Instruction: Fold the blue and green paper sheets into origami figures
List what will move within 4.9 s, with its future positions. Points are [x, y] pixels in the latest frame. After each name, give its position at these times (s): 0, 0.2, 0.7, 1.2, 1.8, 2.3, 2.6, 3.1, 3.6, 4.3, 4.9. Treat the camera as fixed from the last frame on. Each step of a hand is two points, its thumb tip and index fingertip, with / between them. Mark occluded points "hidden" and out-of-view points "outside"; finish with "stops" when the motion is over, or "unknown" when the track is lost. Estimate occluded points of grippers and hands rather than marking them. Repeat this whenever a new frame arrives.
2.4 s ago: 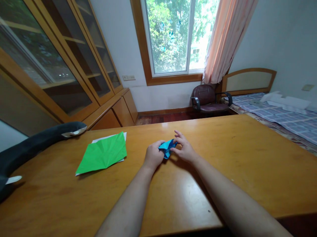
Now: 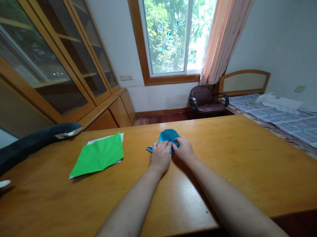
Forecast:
blue origami paper: [167, 138] [166, 139] [163, 139] [161, 136] [161, 134] [161, 135] [161, 136] [160, 137] [162, 140] stops
left hand: [170, 152]/[173, 144] [169, 151]/[171, 146] [168, 149]/[169, 142] [165, 145]/[162, 135] [166, 144]/[164, 134] [167, 145]/[167, 139] [167, 146]/[169, 141] [166, 145]/[168, 141] [167, 144]/[167, 141] [169, 147]/[168, 143] [169, 148]/[168, 142]
right hand: [173, 143]/[173, 142] [172, 145]/[171, 144] [174, 145]/[174, 132] [170, 143]/[167, 138] [171, 141]/[167, 138] [171, 142]/[167, 139] [171, 142]/[167, 140] [170, 143]/[166, 140] stops

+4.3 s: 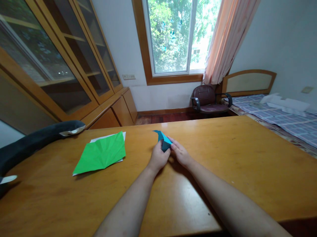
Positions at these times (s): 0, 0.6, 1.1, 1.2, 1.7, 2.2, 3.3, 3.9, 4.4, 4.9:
blue origami paper: [164, 140] [165, 140] [164, 139] [164, 138] [166, 142] [175, 134] [173, 138] [173, 140] stops
left hand: [171, 147]/[170, 143] [171, 147]/[170, 142] [167, 144]/[168, 144] [168, 144]/[168, 144] [169, 146]/[171, 147] [163, 143]/[160, 137] [168, 144]/[162, 135] [168, 143]/[163, 137] [170, 145]/[166, 139] [168, 144]/[165, 141]
right hand: [171, 145]/[167, 139] [170, 145]/[167, 138] [171, 144]/[168, 138] [170, 145]/[167, 139] [169, 150]/[167, 149] [176, 141]/[176, 141] [172, 144]/[174, 142] [175, 142]/[172, 139] [172, 144]/[174, 141] [174, 144]/[174, 138]

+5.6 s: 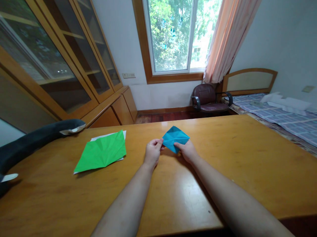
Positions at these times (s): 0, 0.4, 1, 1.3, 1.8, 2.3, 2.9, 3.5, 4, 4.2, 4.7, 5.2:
blue origami paper: [175, 139] [174, 141] [173, 145] [171, 148] [170, 148] [169, 146] [167, 148] [168, 154] [169, 155] [169, 155] [168, 153] [166, 150]
left hand: [163, 139]/[163, 143] [166, 140]/[163, 139] [167, 145]/[166, 141] [167, 148]/[166, 138] [165, 147]/[167, 142] [167, 151]/[171, 145] [168, 152]/[164, 152] [167, 154]/[164, 154] [168, 151]/[169, 152] [168, 151]/[168, 152] [168, 149]/[166, 151] [165, 151]/[166, 151]
right hand: [174, 143]/[174, 138] [172, 145]/[172, 140] [172, 146]/[171, 143] [173, 149]/[174, 136] [173, 150]/[171, 149] [174, 150]/[171, 144] [179, 144]/[176, 142] [177, 150]/[172, 152] [183, 147]/[178, 140] [182, 147]/[177, 142] [176, 154]/[168, 154] [170, 157]/[169, 158]

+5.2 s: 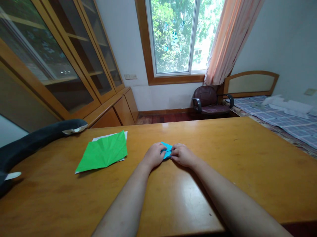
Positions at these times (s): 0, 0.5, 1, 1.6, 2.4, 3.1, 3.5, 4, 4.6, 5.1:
blue origami paper: [166, 151] [167, 150] [170, 149] [172, 148] [173, 145] [171, 142] [171, 143] [171, 143] stops
left hand: [166, 152]/[167, 152] [164, 150]/[166, 148] [167, 147]/[168, 145] [170, 148]/[172, 146] [176, 152]/[177, 153] [168, 147]/[171, 143] [169, 144]/[168, 141] [169, 143]/[166, 138] [172, 147]/[168, 138] [170, 144]/[169, 140]
right hand: [171, 158]/[170, 159] [171, 154]/[171, 157] [175, 147]/[175, 152] [177, 147]/[176, 151] [178, 146]/[177, 150] [180, 140]/[178, 137] [178, 140]/[177, 136] [177, 141]/[174, 138] stops

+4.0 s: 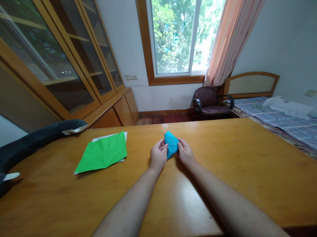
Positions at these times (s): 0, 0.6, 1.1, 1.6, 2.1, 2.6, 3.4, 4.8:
left hand: [169, 144]/[166, 139] [172, 148]/[168, 139] [171, 145]/[169, 141] [171, 145]/[170, 142] [171, 145]/[167, 140] [170, 144]/[170, 142] [175, 147]/[174, 143] [172, 145]/[169, 142]
right hand: [178, 142]/[174, 139] [178, 142]/[174, 140] [178, 142]/[174, 140] [177, 143]/[173, 140] [176, 143]/[173, 138] [175, 143]/[172, 138] [175, 144]/[171, 139] [174, 146]/[175, 146]

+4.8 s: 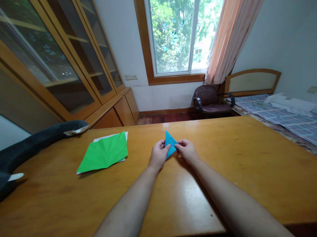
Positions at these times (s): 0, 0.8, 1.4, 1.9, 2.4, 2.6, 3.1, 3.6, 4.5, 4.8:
blue origami paper: [170, 144] [173, 142] [178, 149] [173, 149] [175, 149] [174, 149] [173, 149] [173, 148] [176, 147] [174, 153]
left hand: [172, 144]/[170, 141] [171, 145]/[168, 145] [172, 148]/[172, 147] [168, 144]/[167, 146] [165, 144]/[163, 146] [165, 143]/[163, 145] [164, 143]/[161, 140] [161, 139]/[161, 139] [169, 147]/[166, 147] [172, 152]/[171, 150]
right hand: [174, 145]/[176, 145] [180, 140]/[182, 137] [181, 141]/[184, 140] [180, 142]/[183, 142] [181, 141]/[184, 141] [180, 141]/[183, 142] [179, 141]/[183, 142] [180, 140]/[183, 142] [180, 140]/[181, 143] [176, 145]/[179, 148]

